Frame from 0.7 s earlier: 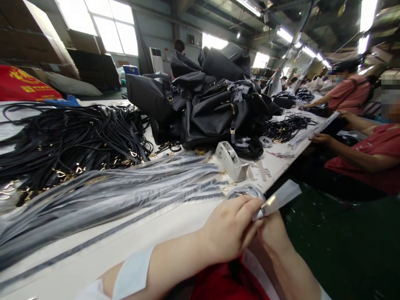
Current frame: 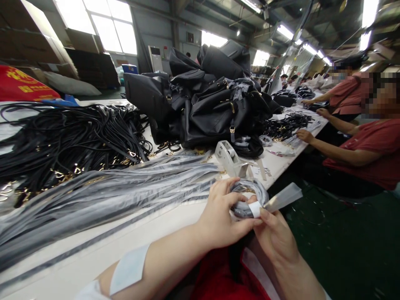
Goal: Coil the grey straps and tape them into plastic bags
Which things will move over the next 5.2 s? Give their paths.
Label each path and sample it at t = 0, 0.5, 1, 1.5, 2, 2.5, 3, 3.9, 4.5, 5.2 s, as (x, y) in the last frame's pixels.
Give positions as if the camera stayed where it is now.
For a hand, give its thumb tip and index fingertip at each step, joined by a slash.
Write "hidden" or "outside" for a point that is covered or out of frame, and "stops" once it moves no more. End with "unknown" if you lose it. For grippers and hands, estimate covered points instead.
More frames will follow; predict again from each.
coiled grey sleeved strap with white band: (249, 200) (249, 199) (249, 205) (250, 233) (283, 121) (282, 135) stops
grey sleeved strap with gold clasps: (119, 227) (119, 227) (119, 227) (119, 227) (119, 227) (119, 227) (111, 242) (247, 197) (253, 212) (253, 213)
left hand: (259, 224)/(250, 203) (257, 217)/(251, 201) (241, 197)/(242, 206) (237, 190)/(240, 194) (237, 191)/(238, 198) (225, 194)/(225, 193) (202, 193)/(198, 190) (207, 161)/(215, 176) (252, 222)/(248, 236) (234, 191)/(234, 201)
right hand: (261, 208)/(255, 192) (262, 206)/(258, 195) (260, 211)/(255, 205) (252, 226)/(248, 233) (295, 140)/(289, 147) (255, 194)/(252, 197) (252, 214)/(249, 216) (284, 221)/(293, 255) (247, 207)/(236, 210) (251, 220)/(249, 236)

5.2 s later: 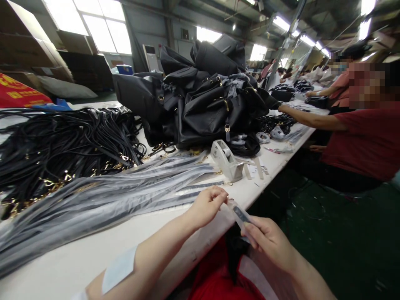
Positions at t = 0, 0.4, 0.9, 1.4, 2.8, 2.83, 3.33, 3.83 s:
grey sleeved strap with gold clasps: (242, 222) (242, 222) (240, 227) (236, 226) (244, 245) (242, 241) (241, 259) (224, 213)
left hand: (228, 194)/(228, 204) (232, 197)/(226, 208) (227, 190)/(232, 227) (242, 239)/(243, 233) (251, 245)/(241, 256) (252, 243)/(239, 257) (233, 217)/(245, 260) (232, 214)/(223, 204)
right hand: (245, 224)/(244, 241) (244, 225)/(242, 241) (252, 221)/(240, 214) (255, 211)/(243, 202) (262, 202)/(263, 211) (258, 199)/(259, 204) (238, 216)/(229, 216) (310, 251)/(290, 285)

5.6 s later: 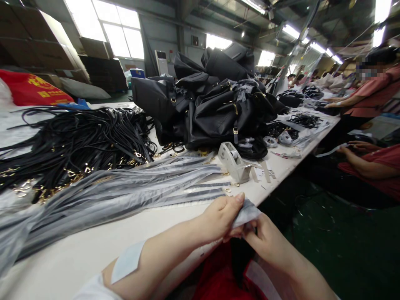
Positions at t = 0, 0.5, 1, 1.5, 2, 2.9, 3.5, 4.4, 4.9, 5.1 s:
grey sleeved strap with gold clasps: (246, 215) (234, 196) (219, 192) (238, 202) (235, 205) (247, 222) (241, 234) (246, 229) (251, 214) (247, 212)
left hand: (245, 194)/(253, 232) (236, 199)/(246, 202) (213, 170)/(221, 169) (248, 226)/(244, 215) (254, 226)/(231, 217) (251, 203)/(249, 231) (261, 230)/(254, 217) (256, 218)/(251, 213) (246, 201)/(256, 196) (249, 201)/(248, 195)
right hand: (242, 228)/(234, 226) (235, 268)/(224, 271) (243, 270)/(237, 275) (251, 271)/(246, 274) (250, 229)/(246, 230) (266, 219)/(253, 237) (242, 226)/(240, 234) (243, 233)/(239, 227) (250, 212)/(246, 207) (244, 212)/(241, 207)

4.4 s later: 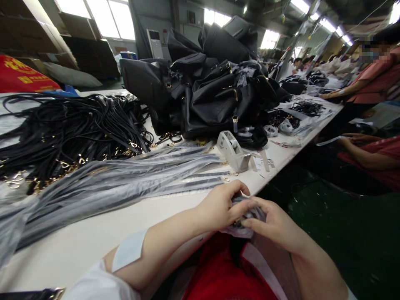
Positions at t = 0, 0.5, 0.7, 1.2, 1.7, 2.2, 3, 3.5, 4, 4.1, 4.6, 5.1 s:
grey sleeved strap with gold clasps: (244, 217) (249, 202) (245, 201) (245, 214) (241, 215) (241, 224) (245, 237) (241, 226) (239, 232) (238, 233) (232, 213) (231, 202)
left hand: (255, 206)/(249, 201) (245, 190)/(255, 185) (248, 190)/(247, 184) (253, 203)/(255, 197) (247, 180)/(249, 193) (254, 190)/(256, 204) (261, 200)/(254, 213) (258, 195)/(249, 206) (258, 193)/(250, 209) (257, 192)/(249, 207) (241, 179)/(240, 191) (234, 174)/(237, 185)
right hand: (240, 221)/(237, 215) (248, 201)/(245, 196) (242, 201)/(240, 195) (245, 210)/(240, 207) (255, 195)/(237, 202) (246, 209)/(234, 218) (238, 214)/(231, 212) unknown

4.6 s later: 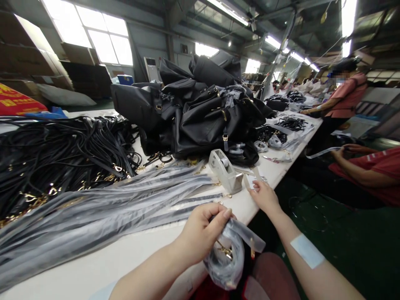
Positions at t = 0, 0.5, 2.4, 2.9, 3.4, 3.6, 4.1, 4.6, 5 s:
grey sleeved strap with gold clasps: (225, 257) (224, 239) (213, 217) (213, 214) (206, 208) (198, 201) (184, 192) (192, 197) (194, 200)
white paper strip: (252, 181) (250, 179) hidden hidden (257, 256) (227, 211) (205, 229) stops
left hand: (233, 210)/(234, 223) (226, 204)/(229, 215) (209, 190)/(214, 193) (208, 189)/(213, 192) (201, 183)/(206, 187) (190, 177)/(195, 177) (168, 167)/(176, 167) (179, 170)/(186, 171) (185, 173)/(191, 174)

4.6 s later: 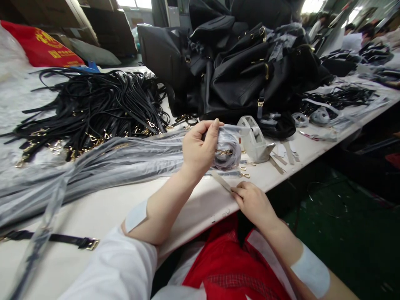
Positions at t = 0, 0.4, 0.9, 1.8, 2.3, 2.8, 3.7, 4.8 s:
grey sleeved strap with gold clasps: (226, 151) (229, 154) (229, 153) (237, 170) (244, 182) (256, 210) (258, 201) (259, 209)
white paper strip: (224, 183) (225, 183) (230, 183) (258, 181) (248, 181) (271, 184) (271, 186) (263, 201)
left hand: (218, 122)/(222, 126) (223, 125)/(227, 130) (224, 125)/(227, 131) (239, 144)/(241, 150) (252, 158)/(253, 164) (276, 187)/(263, 191) (269, 191)/(261, 194) (273, 212)/(261, 207)
right hand: (235, 192)/(231, 192) (236, 191)/(231, 191) (239, 188)/(232, 189) (275, 191)/(267, 186) (261, 185)/(260, 196) (272, 182)/(273, 185) (279, 180)/(259, 181) (263, 196)/(266, 194)

